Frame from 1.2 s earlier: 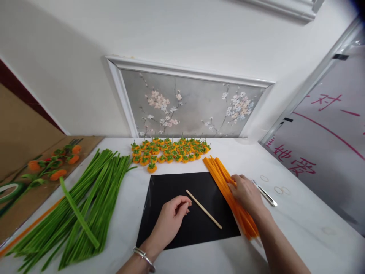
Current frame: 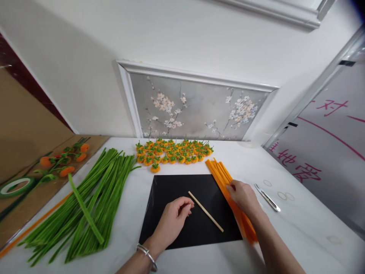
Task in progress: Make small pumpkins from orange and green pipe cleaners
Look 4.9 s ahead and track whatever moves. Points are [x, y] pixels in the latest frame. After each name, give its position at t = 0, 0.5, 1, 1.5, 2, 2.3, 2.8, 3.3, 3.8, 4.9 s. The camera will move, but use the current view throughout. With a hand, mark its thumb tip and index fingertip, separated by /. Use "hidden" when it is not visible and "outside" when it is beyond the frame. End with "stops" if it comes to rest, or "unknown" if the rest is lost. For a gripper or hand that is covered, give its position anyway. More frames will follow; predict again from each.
wooden stick: [206, 212] [206, 212] [206, 212] [206, 212] [206, 212] [199, 195] stops
orange pipe cleaner: hidden [204, 204] [176, 236] [173, 247] [174, 250] [176, 251] [174, 253] [168, 254] [165, 257] [162, 253]
orange pipe cleaner: hidden [219, 213] [210, 218] [191, 227] [195, 248] [195, 249] [199, 246] [213, 244] [216, 243] [225, 248]
left hand: [190, 204]/[196, 208] [177, 188]/[182, 184] [166, 185]/[168, 183] [178, 191]/[183, 193] [188, 196]/[190, 204] [191, 198]/[192, 203] [190, 199]/[193, 206] [189, 199]/[190, 201] [188, 197]/[190, 208] [191, 203]/[193, 209]
right hand: [230, 184]/[230, 190] [209, 207]/[210, 215] [205, 216]/[202, 221] [188, 221]/[186, 217] [205, 202]/[205, 208] [197, 190]/[195, 192] [198, 190]/[197, 193] [190, 199]/[189, 198] [190, 201]/[187, 198] [194, 203]/[184, 198]

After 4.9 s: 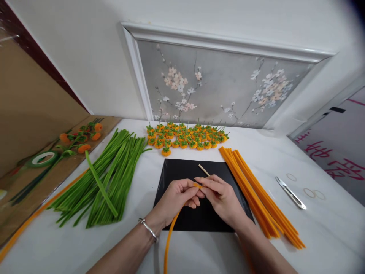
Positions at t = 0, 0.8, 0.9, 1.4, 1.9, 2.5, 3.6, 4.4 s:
orange pipe cleaner: [170, 232] [169, 232] [170, 232] [168, 234] [169, 233] [169, 232] [161, 232] [166, 230]
orange pipe cleaner: [237, 237] [203, 190] [202, 189] [201, 189] [201, 189] [202, 192] [198, 191] [202, 189]
left hand: [201, 188]/[202, 194] [200, 190]/[203, 196] [200, 188]/[203, 196] [201, 190]/[200, 203] [201, 189]/[199, 201] [200, 194]/[199, 203] [199, 191]/[196, 201] [199, 183]/[201, 200]
right hand: [204, 188]/[194, 182] [205, 191]/[197, 185] [205, 191]/[198, 184] [203, 192]/[193, 185] [205, 189]/[198, 188] [205, 190]/[201, 192] [202, 193]/[197, 191] [209, 188]/[202, 191]

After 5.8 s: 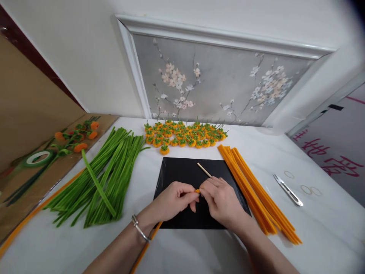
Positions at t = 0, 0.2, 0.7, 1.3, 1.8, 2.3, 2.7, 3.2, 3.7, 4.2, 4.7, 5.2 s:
wooden stick: [211, 177] [211, 177] [211, 177] [211, 177] [211, 177] [211, 177] [211, 177] [205, 173] [200, 191] [211, 215] [209, 209] [198, 187]
orange pipe cleaner: [156, 229] [195, 191] [198, 190] [200, 185] [193, 181] [217, 171] [220, 174] [220, 178] [218, 184] [219, 193] [221, 186] [221, 195]
orange pipe cleaner: [200, 191] [242, 238] [239, 212] [266, 220] [265, 211] [262, 203] [259, 197] [264, 200] [262, 207] [263, 205] [263, 220] [262, 225]
left hand: [198, 193]/[194, 208] [190, 191]/[190, 200] [192, 192]/[192, 196] [190, 186]/[192, 191] [186, 182]/[188, 185] [184, 179]/[193, 179] [191, 168]/[198, 169] [204, 170]/[205, 175] [195, 186]/[193, 199] [200, 195]/[199, 219] [197, 214]/[196, 218] [190, 194]/[190, 192]
right hand: [203, 189]/[203, 198] [203, 190]/[205, 200] [207, 183]/[203, 183] [218, 181]/[214, 186] [220, 179]/[219, 183] [214, 182]/[209, 172] [227, 177]/[213, 171] [225, 180]/[212, 173] [221, 185]/[209, 183] [212, 195]/[203, 198] [202, 194]/[193, 196] [196, 201]/[191, 205]

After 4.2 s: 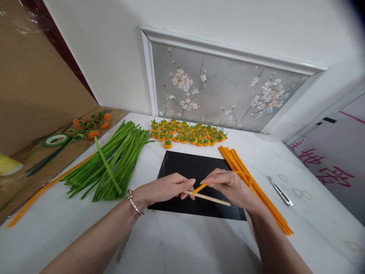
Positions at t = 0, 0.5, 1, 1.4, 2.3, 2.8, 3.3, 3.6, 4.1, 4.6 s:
wooden stick: [205, 197] [203, 192] [196, 175] [192, 174] [196, 188] [197, 188] [199, 191] [200, 195] [209, 199] [197, 182]
orange pipe cleaner: [214, 180] [216, 175] [216, 183] [215, 186] [193, 187] [194, 186] [195, 185] [195, 191] [198, 194] [192, 195]
orange pipe cleaner: [251, 190] [250, 203] [249, 209] [249, 206] [256, 217] [258, 218] [259, 219] [250, 197] [253, 196] [285, 196]
left hand: [197, 179]/[194, 201] [193, 195]/[191, 200] [187, 181]/[188, 179] [185, 178]/[185, 184] [190, 191]/[187, 199] [188, 191]/[187, 200] [193, 193]/[186, 202] [192, 196]/[185, 205] [196, 200]/[199, 192] [187, 184]/[191, 185]
right hand: [207, 182]/[199, 183] [199, 182]/[191, 183] [193, 188]/[188, 192] [192, 191]/[187, 189] [200, 180]/[195, 182] [199, 180]/[198, 180] [199, 181]/[196, 181] [199, 185]/[198, 187] [198, 189]/[203, 199] [196, 200]/[199, 209]

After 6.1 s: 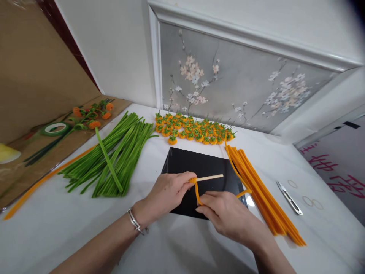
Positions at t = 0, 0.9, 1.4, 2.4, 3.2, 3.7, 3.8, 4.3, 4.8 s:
wooden stick: [201, 179] [215, 198] [199, 176] [212, 196] [202, 181] [202, 181] [201, 180] [195, 181] [204, 195]
orange pipe cleaner: [198, 196] [203, 196] [197, 188] [203, 193] [195, 182] [194, 183] [193, 182] [194, 186] [200, 192]
orange pipe cleaner: [234, 167] [234, 162] [230, 163] [226, 160] [225, 158] [225, 159] [225, 160] [227, 167] [229, 159]
left hand: [192, 183]/[197, 179] [197, 197]/[210, 191] [189, 179]/[197, 176] [198, 194]/[208, 191] [191, 184]/[205, 178] [195, 189]/[202, 175] [193, 185]/[202, 178] [189, 184]/[197, 183] [198, 196]/[194, 199]
right hand: [201, 205]/[207, 216] [207, 191]/[207, 199] [207, 200]/[210, 209] [209, 183]/[213, 195] [214, 176]/[210, 180] [214, 178]/[210, 182] [212, 180]/[208, 183] [201, 198]/[200, 203] [208, 183]/[204, 184]

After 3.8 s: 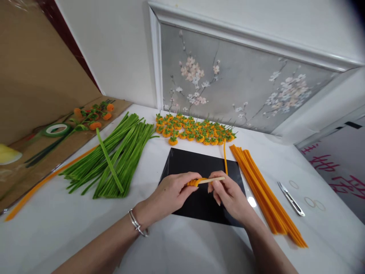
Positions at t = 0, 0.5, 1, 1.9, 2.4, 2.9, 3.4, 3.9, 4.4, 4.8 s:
wooden stick: [202, 181] [196, 182] [205, 196] [199, 172] [203, 173] [207, 180] [208, 177] [204, 170] [209, 181] [213, 186]
orange pipe cleaner: [194, 183] [195, 187] [201, 193] [199, 175] [205, 174] [207, 178] [205, 176] [204, 173] [208, 180] [212, 184]
orange pipe cleaner: [226, 161] [228, 167] [230, 160] [228, 161] [230, 153] [229, 153] [229, 157] [238, 165] [242, 161] hidden
left hand: [194, 186]/[203, 179] [190, 185]/[198, 184] [199, 197]/[195, 200] [195, 172]/[202, 169] [202, 174]/[205, 177] [207, 182]/[205, 183] [206, 177]/[211, 173] [201, 172]/[204, 169] [208, 181]/[205, 180] [212, 187]/[208, 187]
right hand: [213, 181]/[209, 184] [202, 199]/[201, 204] [209, 183]/[205, 185] [203, 188]/[205, 194] [213, 171]/[211, 177] [214, 170]/[214, 177] [208, 185]/[210, 191] [206, 186]/[208, 189] [215, 171]/[217, 175] [215, 173]/[227, 185]

